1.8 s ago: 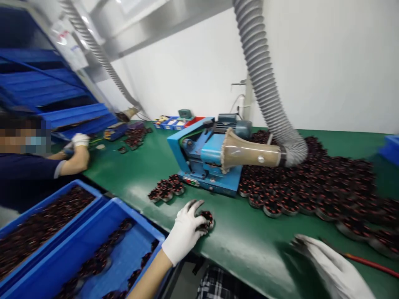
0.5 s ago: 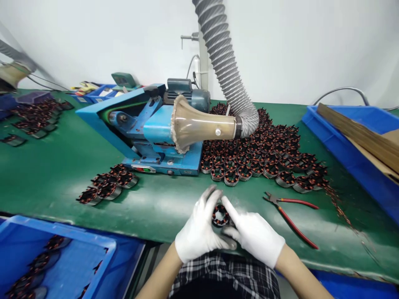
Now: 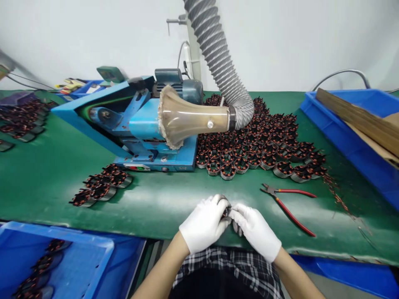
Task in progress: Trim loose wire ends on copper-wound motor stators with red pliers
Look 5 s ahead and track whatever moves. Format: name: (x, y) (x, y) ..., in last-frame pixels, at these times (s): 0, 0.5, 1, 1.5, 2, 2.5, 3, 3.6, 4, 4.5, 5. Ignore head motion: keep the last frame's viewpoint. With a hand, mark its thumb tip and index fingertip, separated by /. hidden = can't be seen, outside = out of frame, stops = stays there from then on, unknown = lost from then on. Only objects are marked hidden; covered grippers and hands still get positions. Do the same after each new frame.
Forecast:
red-handled pliers: (284, 201) (284, 201) (284, 201) (284, 201) (284, 201) (284, 201) (284, 201) (284, 201) (286, 200) (282, 231) (257, 249)
copper-wound motor stator: (225, 213) (225, 208) (228, 211) (219, 214) (225, 222) (234, 242) (234, 245) (221, 221) (221, 223) (231, 219) (231, 221)
left hand: (227, 219)/(230, 211) (230, 215)/(233, 215) (229, 214)/(233, 214) (220, 224)/(220, 196) (228, 235)/(231, 224) (229, 238)/(236, 214) (226, 243)/(238, 224) (222, 232)/(226, 212) (229, 236)/(233, 209) (232, 217)/(234, 221) (233, 219)/(234, 221)
right hand: (231, 211)/(234, 223) (259, 197)/(256, 203) (239, 213)/(233, 206) (233, 211)/(228, 207) (241, 219)/(246, 233) (248, 225)/(256, 244) (245, 223)/(251, 239) (234, 217)/(232, 224) (282, 203)/(282, 192) (270, 233)/(267, 230) (253, 254)/(255, 261)

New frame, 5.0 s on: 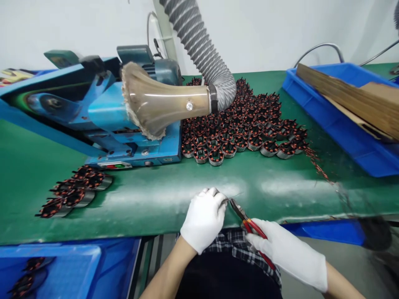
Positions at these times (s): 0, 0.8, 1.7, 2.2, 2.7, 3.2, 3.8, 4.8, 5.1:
red-handled pliers: (249, 227) (232, 220) (277, 173) (280, 174) (284, 175) stops
copper-wound motor stator: (221, 205) (190, 197) (252, 147) stops
copper-wound motor stator: hidden hidden hidden hidden (143, 193) (208, 197) (209, 202) (212, 195) (211, 196)
left hand: (224, 203)/(225, 205) (192, 195)/(192, 179) (265, 174)/(264, 160) (188, 211)/(184, 191) (144, 199)/(145, 193) (208, 207)/(204, 179) (211, 216)/(210, 188) (216, 201)/(209, 179) (222, 207)/(210, 177)
right hand: (246, 232)/(248, 238) (229, 209)/(223, 206) (270, 173)/(278, 171) unknown

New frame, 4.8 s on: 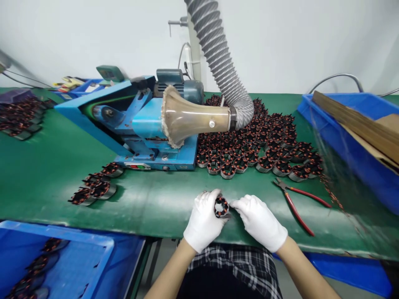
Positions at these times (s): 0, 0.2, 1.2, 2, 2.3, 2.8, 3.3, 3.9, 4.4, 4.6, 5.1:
copper-wound motor stator: (221, 207) (220, 207) (227, 205) (228, 205) (227, 206) (224, 213) (230, 217) (231, 227) (225, 221) (220, 216) (231, 212)
left hand: (224, 213)/(220, 191) (230, 220)/(222, 189) (232, 209)/(234, 211) (231, 210)/(234, 211) (230, 214)/(233, 208) (230, 224)/(228, 201) (237, 235)/(243, 224) (233, 229)/(238, 214) (224, 224)/(231, 209) (223, 231)/(227, 209) (234, 217)/(237, 215)
right hand: (240, 207)/(230, 206) (256, 205)/(247, 196) (246, 196)/(245, 206) (261, 204)/(254, 198) (236, 210)/(232, 211) (249, 210)/(236, 210) (252, 211)/(245, 218) (246, 215)/(247, 229) (233, 210)/(232, 223) (242, 215)/(236, 220) (284, 198)/(300, 189)

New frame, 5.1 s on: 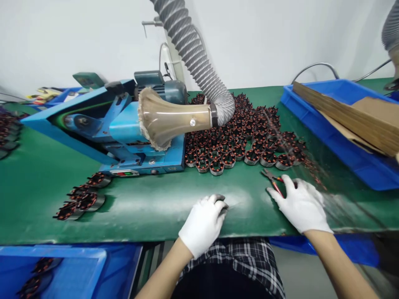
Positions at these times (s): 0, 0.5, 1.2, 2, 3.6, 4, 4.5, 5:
red-handled pliers: (278, 184) (267, 240) (256, 244) (284, 187) (275, 183) stops
copper-wound motor stator: (221, 208) (230, 215) (228, 217) (241, 168) hidden hidden hidden hidden
copper-wound motor stator: hidden hidden hidden hidden (150, 210) (216, 201) (213, 210) (222, 211)
left hand: (224, 212)/(227, 210) (233, 217)/(234, 219) (227, 216)/(229, 219) (242, 208)/(245, 188) (156, 214)/(154, 207) (215, 217)/(210, 187) (220, 227)/(208, 200) (223, 216)/(229, 192)
right hand: (272, 188)/(286, 178) (261, 240)/(258, 242) (244, 239)/(244, 244) (276, 185)/(279, 187) unknown

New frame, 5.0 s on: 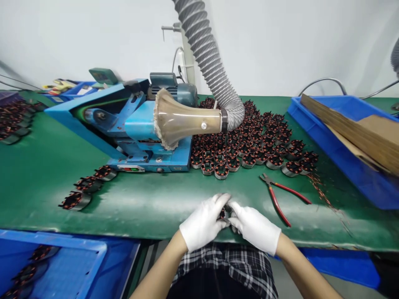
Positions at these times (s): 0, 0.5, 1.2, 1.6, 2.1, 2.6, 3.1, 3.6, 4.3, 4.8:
red-handled pliers: (279, 192) (279, 192) (279, 192) (279, 192) (279, 192) (279, 192) (279, 192) (279, 192) (279, 192) (270, 191)
copper-wound motor stator: (224, 214) (225, 211) (224, 208) (225, 208) (217, 207) (226, 226) (229, 223) (222, 222) (217, 218) (229, 213)
left hand: (225, 220)/(233, 197) (226, 217)/(230, 214) (226, 215)/(230, 213) (224, 215)/(229, 212) (220, 221)/(221, 198) (225, 227)/(231, 208) (227, 230)/(231, 203) (224, 233)/(234, 216) (219, 230)/(223, 209) (232, 215)/(233, 217)
right hand: (231, 216)/(223, 207) (231, 211)/(235, 223) (257, 204)/(254, 206) (234, 215)/(229, 215) (233, 209)/(225, 202) (240, 213)/(244, 224) (244, 216)/(248, 230) (241, 210)/(241, 222) (251, 211)/(245, 219) (265, 194)/(277, 191)

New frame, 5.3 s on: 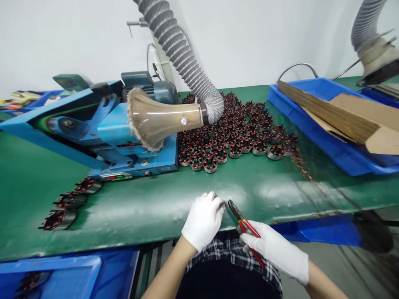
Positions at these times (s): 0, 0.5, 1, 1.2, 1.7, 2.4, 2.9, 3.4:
red-handled pliers: (246, 228) (242, 229) (244, 233) (250, 198) (300, 172) (265, 176) (264, 178) (262, 182)
copper-wound motor stator: (221, 205) (220, 206) (213, 207) (193, 203) (228, 169) hidden hidden hidden
left hand: (223, 205)/(224, 208) (222, 207)/(223, 208) (215, 206)/(217, 209) (198, 204)/(199, 195) (229, 203)/(231, 181) (249, 167)/(249, 155) (123, 215)/(107, 199) (166, 218)/(161, 209)
right hand: (241, 235)/(243, 239) (238, 235)/(240, 239) (235, 229)/(230, 230) (248, 192)/(242, 188) (287, 172)/(282, 171) (259, 176)/(266, 172) unknown

